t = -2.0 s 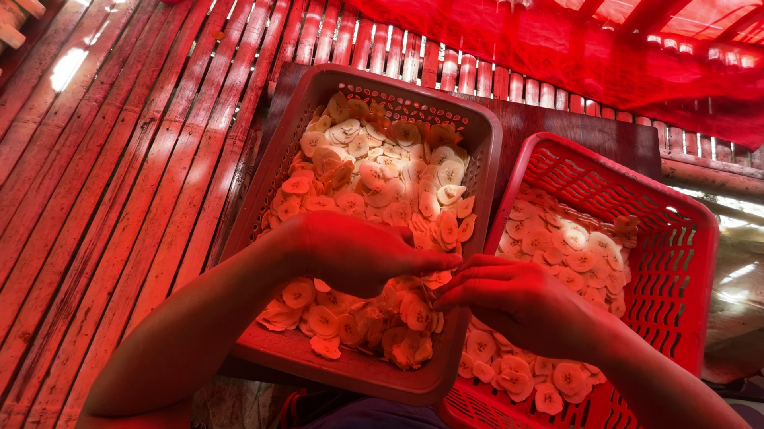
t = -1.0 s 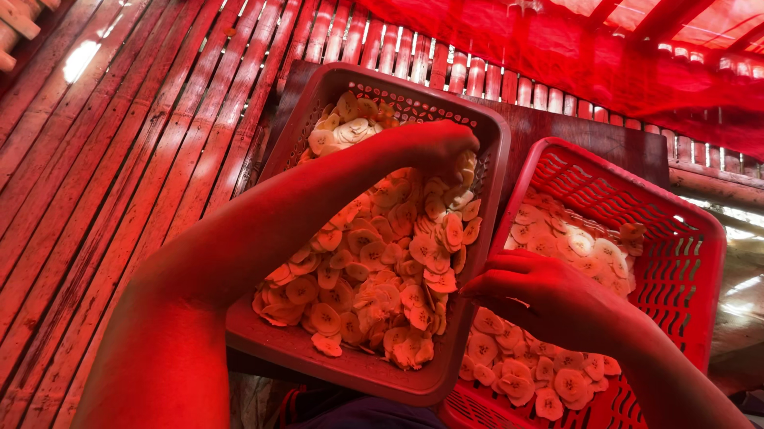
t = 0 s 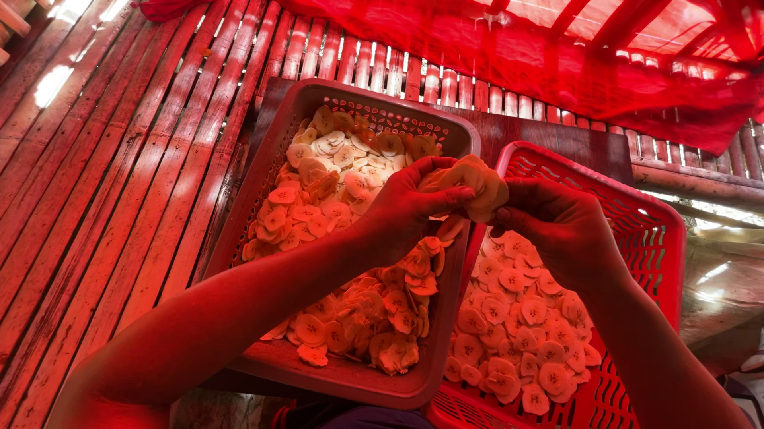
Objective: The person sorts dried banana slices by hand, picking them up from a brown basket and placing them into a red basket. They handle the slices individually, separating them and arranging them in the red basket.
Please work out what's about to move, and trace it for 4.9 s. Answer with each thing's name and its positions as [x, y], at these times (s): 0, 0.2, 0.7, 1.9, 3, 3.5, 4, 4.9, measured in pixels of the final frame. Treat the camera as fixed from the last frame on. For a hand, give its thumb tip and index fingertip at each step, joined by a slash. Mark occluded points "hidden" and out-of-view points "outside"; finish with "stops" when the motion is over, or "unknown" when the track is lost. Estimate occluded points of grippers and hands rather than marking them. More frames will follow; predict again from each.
bunch of dried banana slices: [468, 188] [472, 191] [464, 200] [464, 204] [461, 216] [469, 221] [467, 213] [460, 216]
dried banana slice: hidden [494, 199] [544, 204] hidden hidden hidden hidden hidden
dried banana slice: hidden hidden hidden hidden hidden [475, 220] [475, 210] [546, 195]
left hand: [465, 189]/[464, 166] [461, 200]/[464, 177] [455, 203]/[461, 190] [461, 202]/[464, 204] [456, 199]/[466, 214] [469, 215]/[479, 219] [455, 195]/[472, 223] [461, 212]/[475, 212]
right hand: [504, 215]/[495, 192] [512, 210]/[500, 192] [567, 202]/[557, 189] [579, 215]/[576, 211] [587, 221]/[589, 219] [541, 212]/[535, 201] [504, 211]/[500, 187] [556, 191]/[554, 183]

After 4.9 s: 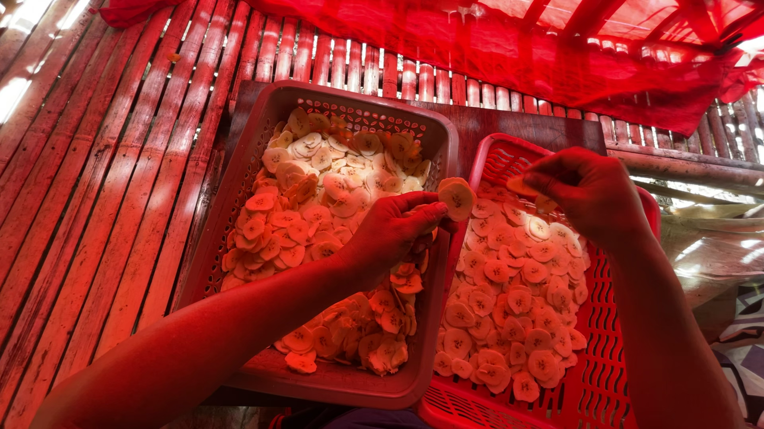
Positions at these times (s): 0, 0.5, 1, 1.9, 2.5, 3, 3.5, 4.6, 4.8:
bunch of dried banana slices: [437, 214] [434, 216] [431, 217] [430, 220] [428, 223] [429, 222] [429, 226] [430, 235] [429, 232]
dried banana slice: [455, 198] [456, 198] [456, 194] [504, 216] hidden hidden hidden hidden hidden
dried banana slice: hidden hidden hidden [459, 197] [459, 222] [470, 199] [546, 208] hidden hidden
left hand: [439, 209]/[454, 208] [437, 205]/[449, 208] [439, 206]/[452, 207] [437, 204]/[449, 206] [446, 214]/[456, 223] [443, 211]/[453, 217] [446, 215]/[454, 216] [411, 168]/[453, 205] [407, 167]/[452, 209]
right hand: [533, 182]/[530, 174] [501, 197]/[508, 165] [462, 223]/[459, 201] [522, 210]/[520, 205] [474, 218]/[469, 205] [492, 203]/[491, 193] [552, 208]/[543, 202] [546, 204]/[542, 195] [449, 260]/[449, 224]

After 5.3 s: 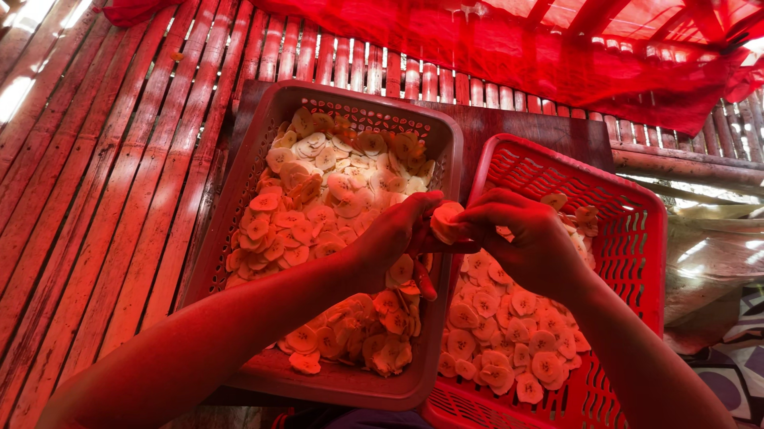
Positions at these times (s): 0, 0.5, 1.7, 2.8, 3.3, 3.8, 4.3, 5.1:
bunch of dried banana slices: [444, 224] [437, 220] [436, 222] [431, 224] [437, 230] [443, 230] [443, 222] [449, 205]
dried banana slice: [449, 219] [475, 206] hidden hidden hidden hidden hidden hidden
dried banana slice: hidden hidden [466, 221] [486, 219] hidden hidden hidden hidden
dried banana slice: hidden hidden hidden hidden hidden [446, 229] [471, 202] hidden
left hand: [434, 193]/[469, 216] [456, 213]/[461, 209] [456, 224]/[452, 222] [456, 220]/[454, 226] [415, 176]/[464, 217] [437, 194]/[470, 229] [454, 222]/[468, 218] [448, 205]/[462, 210]
right hand: [468, 232]/[462, 219] [502, 207]/[492, 203] [486, 220]/[472, 211] [505, 220]/[495, 212] [491, 228]/[491, 201] [461, 252]/[448, 228] [494, 206]/[482, 200] [473, 219]/[478, 197]

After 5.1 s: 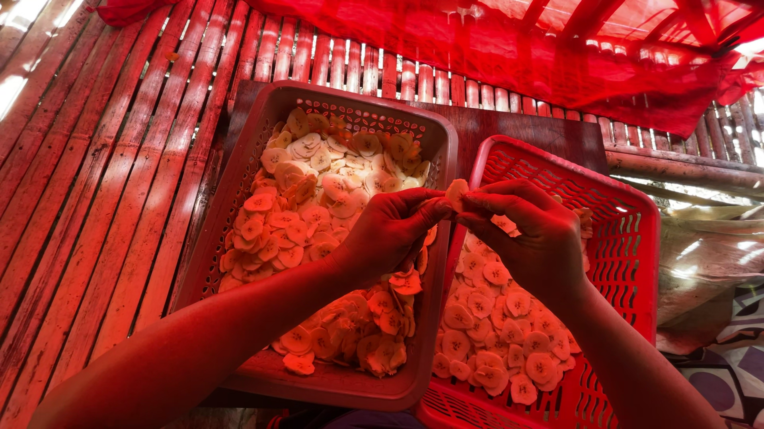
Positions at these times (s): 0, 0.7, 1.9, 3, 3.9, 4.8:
bunch of dried banana slices: [442, 205] [449, 203] [447, 211] [442, 222] hidden hidden
dried banana slice: hidden hidden hidden [449, 220] [444, 200] [529, 203]
left hand: [440, 205]/[455, 210] [440, 206]/[456, 213] [439, 204]/[451, 220] [455, 235]/[447, 226] [437, 209]/[435, 217] [381, 146]/[427, 176]
right hand: [465, 219]/[470, 197] [471, 212]/[468, 197] [467, 242]/[466, 202] [464, 220]/[455, 222] [493, 204]/[494, 194] [546, 212]/[555, 198]

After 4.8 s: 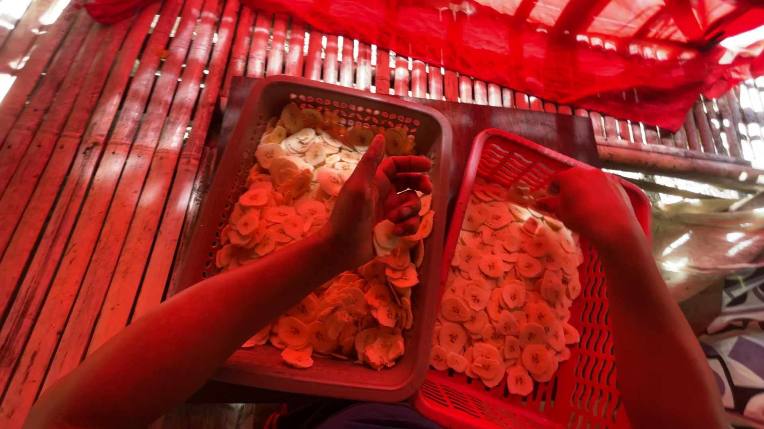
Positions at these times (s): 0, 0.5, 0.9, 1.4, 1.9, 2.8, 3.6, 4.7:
clump of dried banana slices: hidden hidden hidden hidden hidden [330, 144] [330, 144] [353, 145]
dried banana slice: [387, 236] [395, 246] [412, 242] [480, 185] hidden hidden hidden hidden
dried banana slice: hidden hidden hidden [454, 199] [452, 209] [522, 199] hidden hidden
left hand: [376, 139]/[422, 168] [365, 150]/[417, 168] [371, 155]/[414, 169] [439, 202]/[443, 196] [439, 214]/[443, 206] [391, 135]/[401, 123] [330, 164]/[309, 129] [360, 170]/[358, 156]
right hand: [540, 205]/[549, 192] [399, 273]/[399, 231] [414, 248]/[410, 222] [476, 190]/[473, 181] [493, 230]/[492, 229] [544, 212]/[519, 207] [471, 249]/[461, 230] [469, 259]/[452, 238]

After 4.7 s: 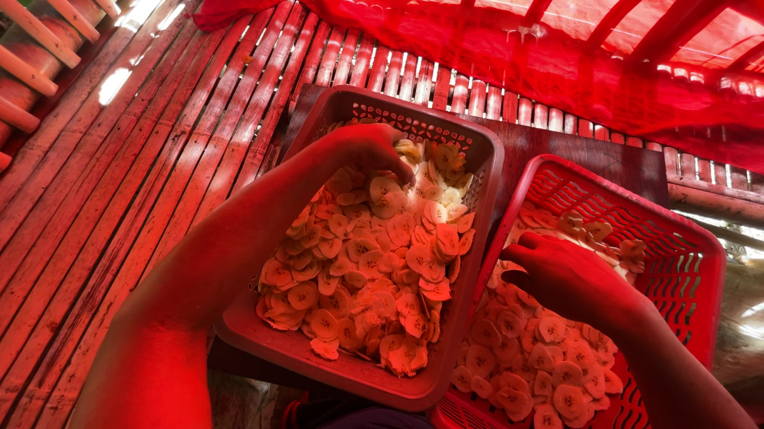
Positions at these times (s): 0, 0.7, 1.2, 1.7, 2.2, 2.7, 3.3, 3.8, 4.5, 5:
clump of dried banana slices: [403, 155] [416, 142] [403, 177] [418, 190] [428, 184] [446, 209] [454, 200] [463, 219] [461, 216] [481, 227]
dried banana slice: hidden hidden hidden hidden hidden [466, 196] [519, 278] hidden hidden hidden
dried banana slice: hidden hidden hidden hidden hidden hidden [472, 197] [489, 219] [546, 221] hidden
left hand: [408, 179]/[407, 165] [418, 163]/[433, 153] [422, 208]/[408, 148] [414, 206]/[432, 179] [434, 201]/[437, 184] [457, 216]/[465, 208] [454, 199]/[456, 202] [462, 220]/[474, 218] [462, 215]/[476, 205] [466, 196]/[488, 205]
right hand: [506, 280]/[492, 257] [495, 219]/[489, 204] [494, 234]/[487, 220] [474, 226]/[469, 205] [469, 207]/[468, 187] [476, 223]/[476, 188] [550, 274]/[528, 271] [505, 255]/[510, 216] [573, 234]/[562, 220] [534, 288]/[538, 268]

